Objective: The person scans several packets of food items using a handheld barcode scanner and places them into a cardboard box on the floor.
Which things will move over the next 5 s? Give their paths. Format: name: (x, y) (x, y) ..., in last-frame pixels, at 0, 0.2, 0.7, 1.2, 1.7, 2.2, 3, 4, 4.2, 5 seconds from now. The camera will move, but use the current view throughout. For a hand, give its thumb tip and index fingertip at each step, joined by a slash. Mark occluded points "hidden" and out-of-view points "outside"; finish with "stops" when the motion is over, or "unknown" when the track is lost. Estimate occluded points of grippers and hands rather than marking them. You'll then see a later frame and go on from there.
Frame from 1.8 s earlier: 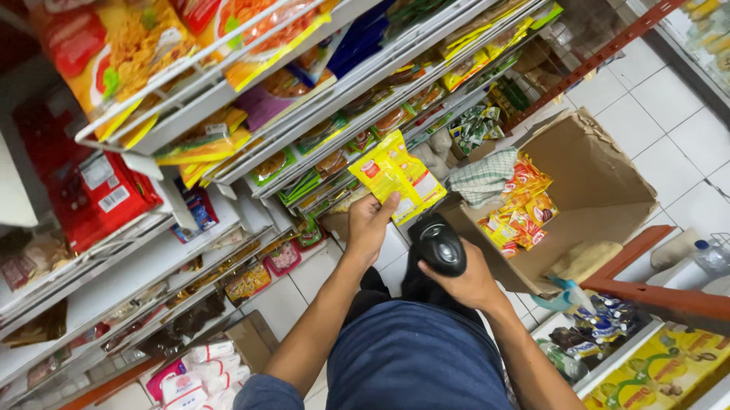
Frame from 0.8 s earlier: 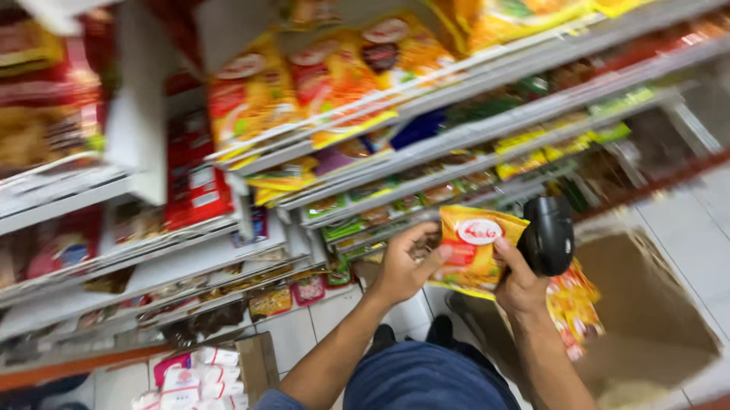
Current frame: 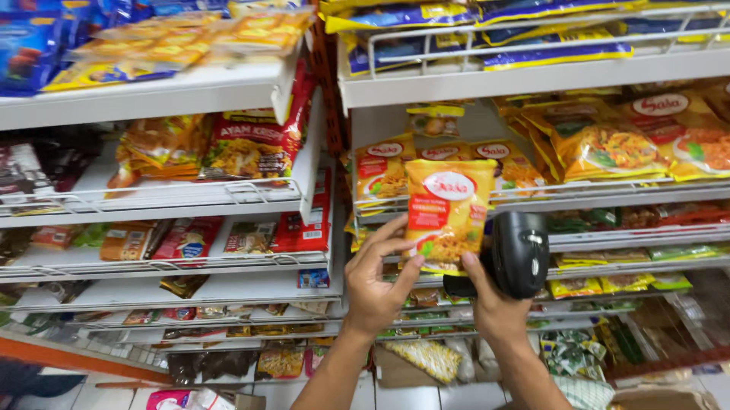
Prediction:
black handheld barcode scanner: (519, 254) (501, 215) (452, 204) (464, 216) (645, 385) outside outside outside outside outside
yellow Sasa seasoning packet: (447, 214) (409, 188) (409, 165) (410, 168) (410, 168) hidden hidden hidden hidden hidden
left hand: (421, 256)/(409, 242) (394, 221)/(383, 212) (398, 210)/(393, 187) (405, 216)/(393, 196) (594, 364)/(608, 342) outside outside outside outside outside
right hand: (467, 259)/(481, 244) (449, 226)/(465, 209) (427, 219)/(442, 201) (436, 227)/(461, 192) (595, 361)/(620, 345) outside outside outside outside outside

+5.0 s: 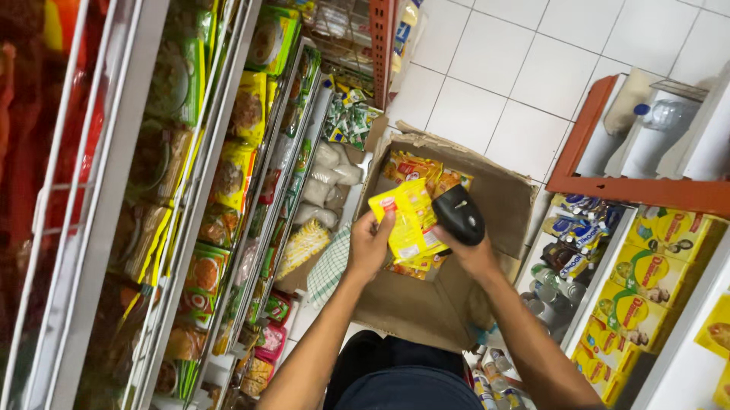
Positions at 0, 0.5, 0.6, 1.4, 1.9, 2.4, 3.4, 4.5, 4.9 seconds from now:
black handheld barcode scanner: (459, 215) (405, 241) (379, 255) (413, 247) (451, 231) (429, 236) (405, 197) (417, 266) (424, 250)
yellow Sasa seasoning packet: (408, 220) (336, 230) (322, 232) (375, 220) (402, 229) (380, 198) (315, 228) (371, 204) (401, 226)
green and white checked cloth: (331, 264) (331, 264) (331, 264) (380, 271) (421, 250) (396, 242) (361, 189) (369, 193) (373, 194)
left hand: (393, 215)/(398, 214) (340, 246)/(330, 227) (320, 242)/(316, 228) (374, 236)/(384, 235) (393, 241)/(404, 229) (371, 224)/(385, 210) (304, 242)/(299, 222) (372, 220)/(371, 205) (380, 254)/(390, 231)
right hand: (438, 232)/(446, 214) (385, 256)/(403, 234) (356, 276)/(375, 249) (399, 265)/(410, 245) (430, 250)/(438, 231) (412, 255)/(424, 229) (397, 218)/(402, 208) (400, 286)/(406, 268) (392, 273)/(403, 249)

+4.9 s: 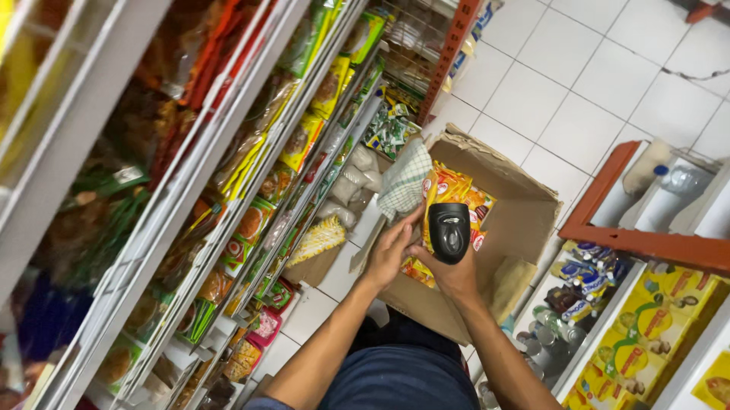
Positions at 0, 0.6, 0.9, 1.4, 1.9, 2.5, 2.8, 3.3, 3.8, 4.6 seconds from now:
black handheld barcode scanner: (449, 231) (384, 234) (334, 247) (185, 343) outside outside outside (399, 268) (476, 249) (454, 242)
yellow Sasa seasoning packet: (429, 211) (336, 239) (284, 255) (138, 336) outside outside outside hidden hidden hidden
left hand: (407, 229)/(418, 213) (312, 272)/(314, 254) (253, 298)/(255, 283) outside outside outside outside (367, 298)/(368, 287) (428, 247)/(430, 238) (440, 218)/(443, 199)
right hand: (416, 247)/(429, 228) (360, 263)/(359, 226) (317, 285)/(309, 247) (172, 380)/(155, 344) outside outside outside (374, 280)/(379, 270) (454, 252)/(456, 249) (437, 241)/(438, 239)

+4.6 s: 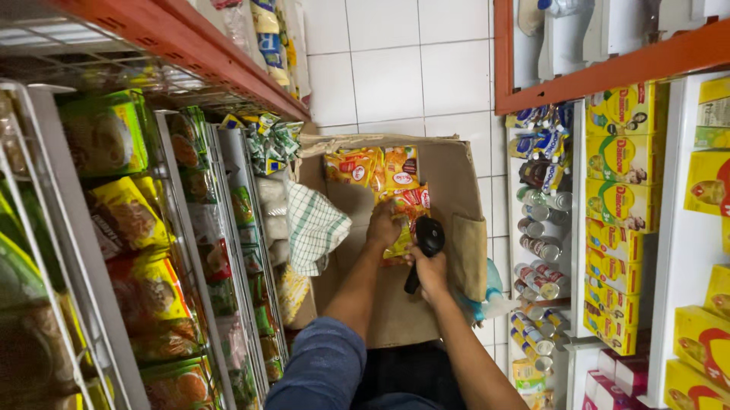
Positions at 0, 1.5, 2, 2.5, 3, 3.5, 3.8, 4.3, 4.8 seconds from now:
black handheld barcode scanner: (429, 236) (450, 254) (438, 290) (461, 268) (431, 303) (396, 353) (409, 287) (388, 245) (402, 287)
orange-red Sasa seasoning packet: (408, 211) (400, 275) (398, 293) (399, 295) (355, 273) (347, 267) (322, 278) (314, 295) (346, 292)
green and white checked cloth: (314, 228) (314, 228) (314, 228) (314, 228) (314, 228) (314, 228) (314, 228) (348, 258) (355, 295)
left hand: (402, 216)/(393, 194) (390, 257)/(390, 250) (401, 283)/(393, 256) (400, 321)/(397, 287) (344, 289)/(346, 261) (332, 284)/(334, 255) (310, 289)/(317, 271) (308, 307)/(315, 291) (358, 317)/(372, 304)
right hand: (412, 247)/(412, 242) (419, 275)/(429, 251) (413, 310)/(415, 293) (424, 296)/(432, 269) (408, 324)/(417, 303) (388, 384)/(392, 357) (391, 315)/(395, 299) (371, 273)/(373, 256) (383, 320)/(381, 286)

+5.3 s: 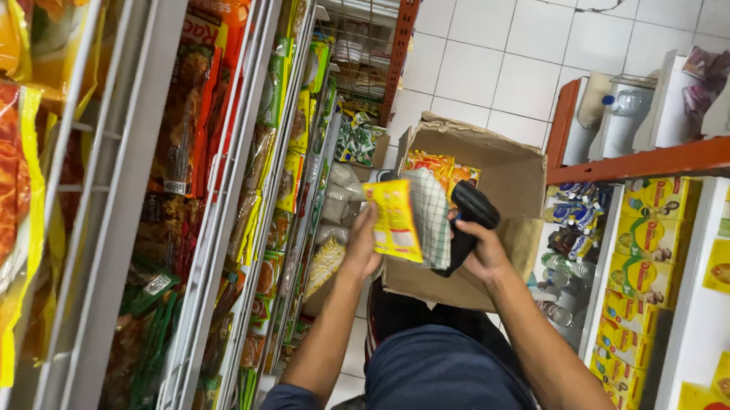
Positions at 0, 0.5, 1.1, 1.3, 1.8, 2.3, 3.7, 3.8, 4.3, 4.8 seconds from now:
black handheld barcode scanner: (472, 208) (449, 211) (426, 207) (413, 207) (440, 230) (445, 260) outside outside outside outside
orange-red Sasa seasoning packet: (395, 220) (404, 223) (364, 231) (362, 241) (395, 261) (375, 315) outside outside outside outside
green and white checked cloth: (429, 216) (394, 183) (392, 202) (386, 199) (382, 194) stops
left hand: (372, 206)/(388, 197) (387, 209)/(400, 210) (342, 227)/(356, 220) (343, 237)/(353, 225) (387, 251)/(378, 233) (361, 306)/(367, 280) outside outside outside outside
right hand: (458, 227)/(450, 219) (429, 230)/(432, 213) (411, 223)/(412, 211) (402, 224)/(405, 217) (422, 257)/(425, 229) (421, 287)/(419, 266) outside outside outside outside

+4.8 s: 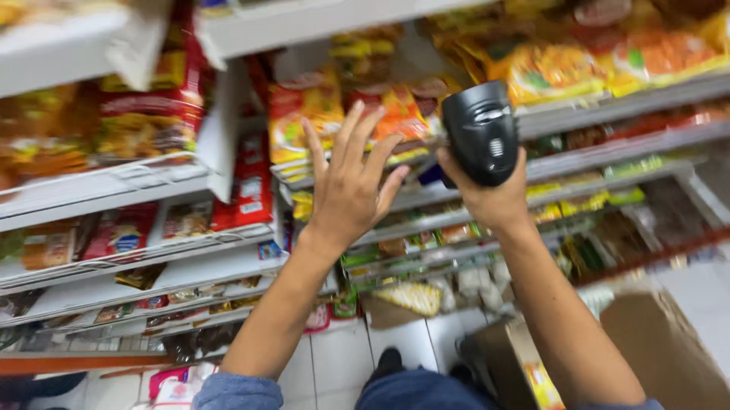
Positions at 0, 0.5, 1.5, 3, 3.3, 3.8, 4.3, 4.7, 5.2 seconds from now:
black handheld barcode scanner: (481, 133) (592, 338) (539, 355) (519, 355) (528, 358) (573, 372) (634, 397) (545, 340) (506, 314)
yellow Sasa seasoning packet: hidden hidden hidden hidden hidden hidden (565, 365) (498, 328) (458, 300)
left hand: (405, 173)/(397, 138) (541, 332)/(551, 320) (539, 336)/(559, 317) (558, 345)/(569, 326) (558, 346)/(565, 328) (555, 356)/(569, 338) (541, 373)/(551, 357) (498, 329)/(495, 311) (461, 322)/(449, 285)
right hand: (439, 150)/(451, 121) (562, 327)/(568, 324) (536, 367)/(538, 364) (508, 359)/(516, 349) (519, 362)/(524, 359) (568, 387)/(566, 383) (616, 408)/(604, 374) (517, 349)/(527, 331) (474, 327)/(485, 305)

